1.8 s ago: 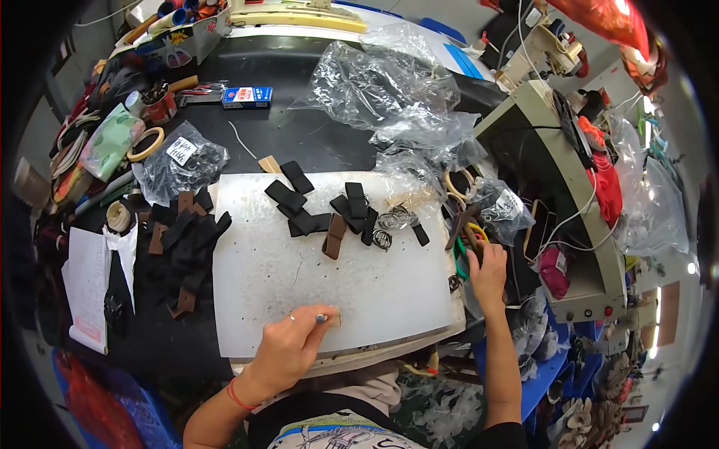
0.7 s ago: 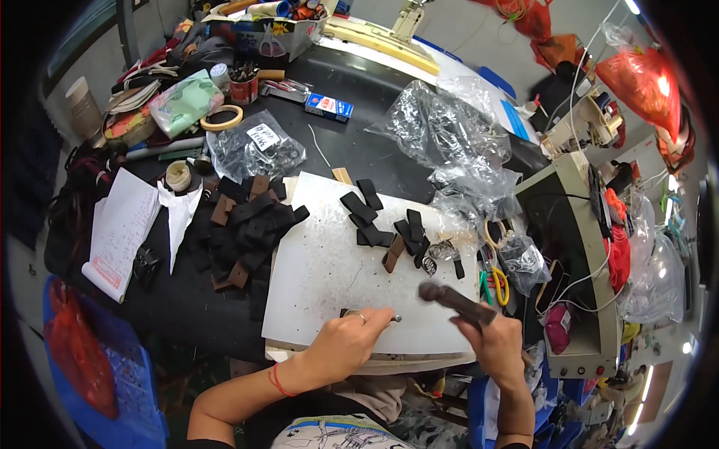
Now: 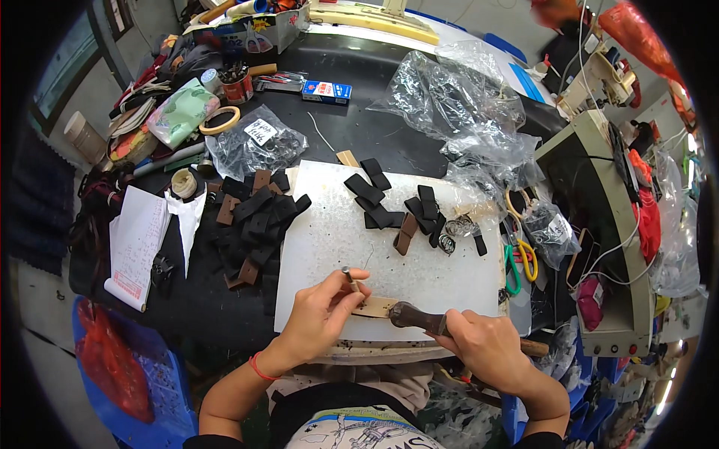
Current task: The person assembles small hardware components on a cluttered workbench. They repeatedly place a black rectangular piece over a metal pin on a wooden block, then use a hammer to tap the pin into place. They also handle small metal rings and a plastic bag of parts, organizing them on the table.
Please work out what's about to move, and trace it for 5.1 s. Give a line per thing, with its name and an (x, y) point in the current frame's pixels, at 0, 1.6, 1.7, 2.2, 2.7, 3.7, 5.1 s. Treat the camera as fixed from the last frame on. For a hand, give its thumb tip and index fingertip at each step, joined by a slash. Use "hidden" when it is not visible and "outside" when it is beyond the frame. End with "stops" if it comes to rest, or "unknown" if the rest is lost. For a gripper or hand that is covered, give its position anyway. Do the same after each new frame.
hammer with wooden handle: (438, 326) (527, 250) (528, 253) (525, 263) stops
metal hole punch: (352, 281) (239, 230) (245, 231) (407, 241) (389, 270) (352, 330) (345, 325)
tan template with holes: (376, 306) (269, 216) (276, 217) (337, 259) (337, 259) (337, 259) (359, 308)
brown folded strap: (406, 233) (406, 233) (406, 233) (409, 227) (369, 318) hidden hidden
black folded strap: (428, 202) (428, 202) (428, 202) (420, 191) (408, 293) (369, 311) (344, 311)
left hand: (357, 297)/(365, 276) (258, 233)/(253, 225) (262, 233)/(257, 224) (402, 247)/(395, 231) (360, 329)/(352, 290) (339, 328)/(346, 314) (339, 327)/(343, 299)
right hand: (434, 339)/(457, 332) (523, 263)/(531, 258) (523, 260)/(531, 254) (420, 208)/(428, 196) (424, 296)/(420, 287) (393, 327)/(392, 313) (374, 307)/(373, 302)

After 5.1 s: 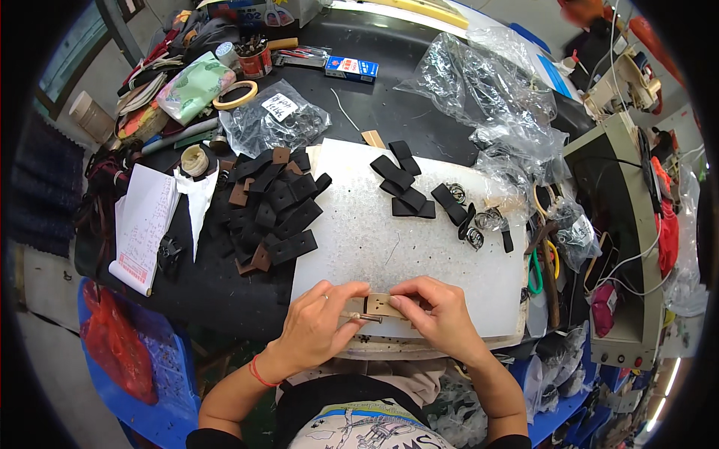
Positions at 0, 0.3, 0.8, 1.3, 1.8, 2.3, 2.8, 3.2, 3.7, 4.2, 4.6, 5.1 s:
hammer with wooden handle: (548, 264) (548, 264) (548, 264) (548, 264) (548, 264) (548, 264) (549, 253) (620, 291) (470, 313) (455, 323) (458, 322) (582, 333)
metal hole punch: (364, 318) (372, 318) (374, 322) (375, 325) (383, 288) (401, 307) (421, 304) (436, 303) (425, 300) (362, 286) (370, 288) (410, 300)
tan template with holes: (384, 304) (381, 304) (393, 306) (392, 306) (397, 309) (408, 314) (377, 300) (382, 298) (381, 297) (392, 305) (392, 305) (403, 306)
left hand: (357, 319)/(364, 290) (359, 320)/(369, 303) (360, 319)/(365, 313) (358, 322)/(366, 312) (384, 301)/(391, 288) (397, 309)/(404, 297) (405, 314)/(415, 301) (408, 313)/(423, 301) (411, 311)/(416, 296) (369, 296)/(375, 280) (370, 299)/(378, 284) (372, 316)/(398, 296)
right hand: (396, 301)/(395, 294) (394, 303)/(394, 295) (410, 325)/(412, 311) (416, 324)/(412, 309) (415, 323)/(410, 309) (422, 322)/(419, 307) (547, 265)/(555, 260) (555, 306)/(553, 308) (464, 339)/(494, 336) (456, 345)/(487, 341) (457, 345)/(487, 342) (529, 338)/(528, 332)

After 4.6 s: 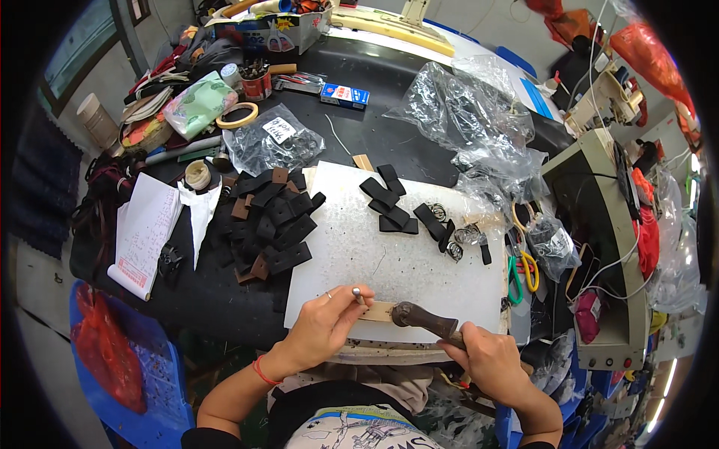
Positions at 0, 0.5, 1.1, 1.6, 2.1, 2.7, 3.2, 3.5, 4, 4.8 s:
hammer with wooden handle: (440, 327) (555, 324) (440, 329) (534, 274) (532, 287) stops
metal hole punch: (359, 296) (395, 307) (368, 298) (250, 206) (366, 203) (369, 263) (371, 313) (358, 325) (361, 325) (364, 331)
tan template with holes: (379, 311) (389, 312) (378, 311) (284, 195) (360, 229) stops
black folded strap: (379, 193) (379, 193) (379, 193) (379, 193) (381, 193) (399, 277) (387, 304) (384, 312) hidden hidden
black folded strap: (390, 212) (390, 212) (390, 212) (390, 212) (390, 212) (390, 212) (389, 220) (409, 260) (378, 312) (384, 312)
left hand: (359, 306)/(366, 292) (361, 323)/(384, 304) (364, 316)/(366, 296) (266, 204)/(263, 195) (364, 214)/(368, 196) (376, 285)/(381, 279) (362, 320)/(371, 307) (354, 328)/(360, 290) (354, 326)/(365, 282) (352, 331)/(361, 316)
right hand: (441, 349)/(470, 345) (506, 334)/(506, 331) (445, 339)/(463, 327) (526, 286)/(535, 280) outside/(292, 415) (519, 401)/outside (390, 235)/(395, 220) (415, 269)/(413, 256) (394, 312)/(393, 302) (405, 331)/(407, 316)

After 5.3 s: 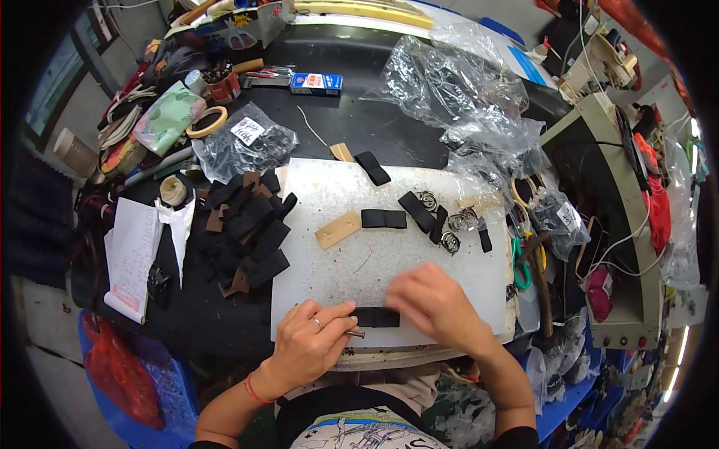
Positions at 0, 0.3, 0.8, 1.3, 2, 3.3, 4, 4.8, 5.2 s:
hammer with wooden handle: (539, 269) (539, 269) (539, 269) (539, 269) (539, 269) (539, 269) (551, 273) (444, 326) (439, 328)
metal hole punch: (354, 333) (356, 330) (358, 333) (356, 332) (363, 338) (382, 314) (412, 309) (391, 301) (346, 296)
tan template with holes: (337, 229) (331, 235) (373, 320) (362, 321) (376, 317) (394, 316) (365, 308) (372, 313) (375, 315)
black folded strap: (376, 318) (380, 319) (348, 314) hidden hidden hidden (340, 318) hidden hidden
left hand: (346, 333)/(349, 322) (345, 331)/(352, 321) (346, 334)/(352, 322) (347, 334)/(356, 314) (344, 336)/(355, 324) (380, 317)/(384, 307) (395, 320)/(401, 308) (388, 316)/(387, 300) (352, 308)/(357, 289)
right hand: (389, 304)/(389, 293) (350, 227)/(338, 212) (385, 312)/(381, 303) (375, 316)/(374, 307) (400, 331)/(402, 316) (409, 329)/(409, 317) (544, 283)/(541, 290) (432, 342)/(451, 330) (431, 345)/(450, 332)

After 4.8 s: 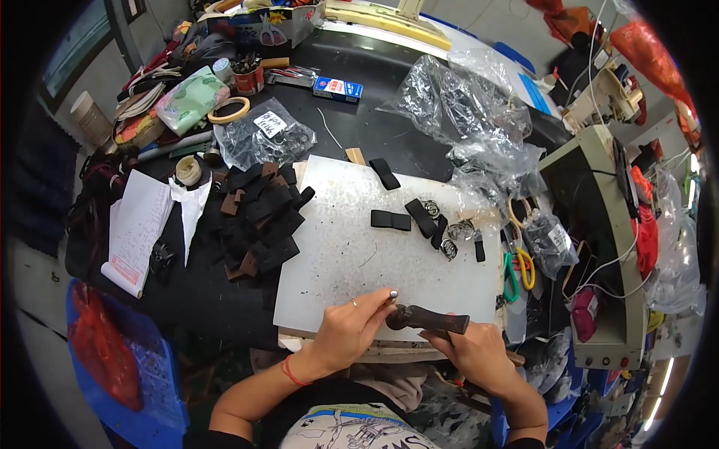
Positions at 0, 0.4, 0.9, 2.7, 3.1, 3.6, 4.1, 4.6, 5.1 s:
hammer with wooden handle: (438, 326) (433, 327) (436, 324) (528, 280) stops
metal hole punch: (392, 296) (352, 288) (376, 305) (340, 233) (376, 266) (362, 333) (367, 333) (363, 327) (368, 329)
tan template with holes: (374, 305) (377, 308) (383, 310) (337, 247) (328, 245) (328, 245) (328, 245) (328, 245) (372, 269)
black folded strap: (391, 220) (391, 220) (391, 220) (391, 220) (395, 266) (377, 314) hidden hidden hidden
black folded strap: (421, 218) (421, 218) (421, 218) (421, 218) (422, 208) (381, 307) stops
left hand: (387, 310)/(389, 295) (355, 300)/(362, 282) (367, 308)/(373, 295) (333, 243)/(335, 225) (373, 280)/(379, 256) (363, 325)/(367, 278) (355, 322)/(360, 315) (360, 321)/(359, 313) (361, 323)/(361, 315)
right hand: (426, 340)/(445, 330) (425, 342)/(443, 332) (428, 341)/(452, 334) (500, 263)/(506, 254) (425, 227)/(429, 221) (394, 306)/(395, 300) (407, 322)/(408, 308) (394, 303)/(396, 294) (385, 274)/(381, 259)

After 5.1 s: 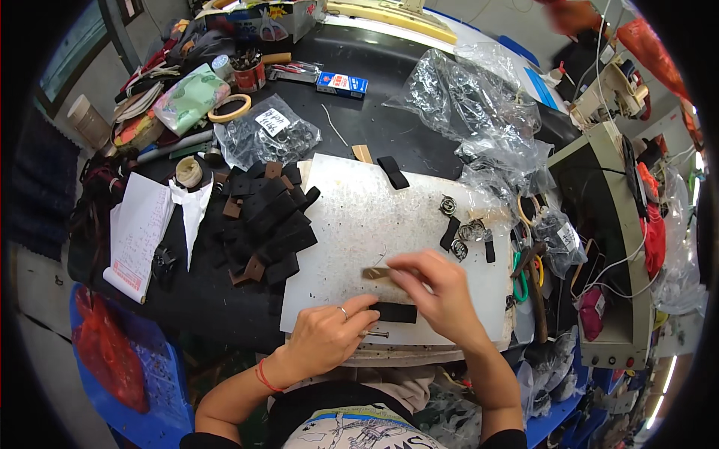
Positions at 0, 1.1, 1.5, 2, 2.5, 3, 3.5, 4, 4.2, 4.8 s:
hammer with wooden handle: (535, 281) (535, 281) (535, 281) (535, 281) (535, 281) (537, 274) (560, 273) (495, 299) (462, 324) (449, 336)
metal hole punch: (376, 333) (379, 332) (380, 332) (382, 302) (388, 294) (413, 314) (436, 306) (434, 308) (427, 312) (371, 291)
tan template with holes: (380, 273) (393, 313) (395, 313) (392, 313) (397, 317) (392, 310) (387, 302) (385, 303) (387, 305) (394, 312)
black folded strap: (392, 312) hidden hidden (371, 311) (375, 307) (378, 303) (373, 304) (371, 306) (374, 307) hidden
left hand: (369, 327)/(369, 319) (368, 327)/(368, 319) (370, 326)/(369, 319) (364, 319)/(373, 302) (391, 305)/(398, 296) (409, 321)/(415, 308) (418, 318)/(421, 308) (413, 318)/(424, 305) (406, 319)/(419, 302) (375, 303)/(383, 286)
right hand: (393, 277)/(389, 262) (414, 310)/(420, 300) (412, 330)/(414, 318) (412, 329)/(412, 319) (410, 329)/(411, 320) (536, 285)/(543, 277) (554, 287)/(552, 294) (483, 331)/(494, 318) (456, 345)/(468, 335) (447, 353)/(473, 350)

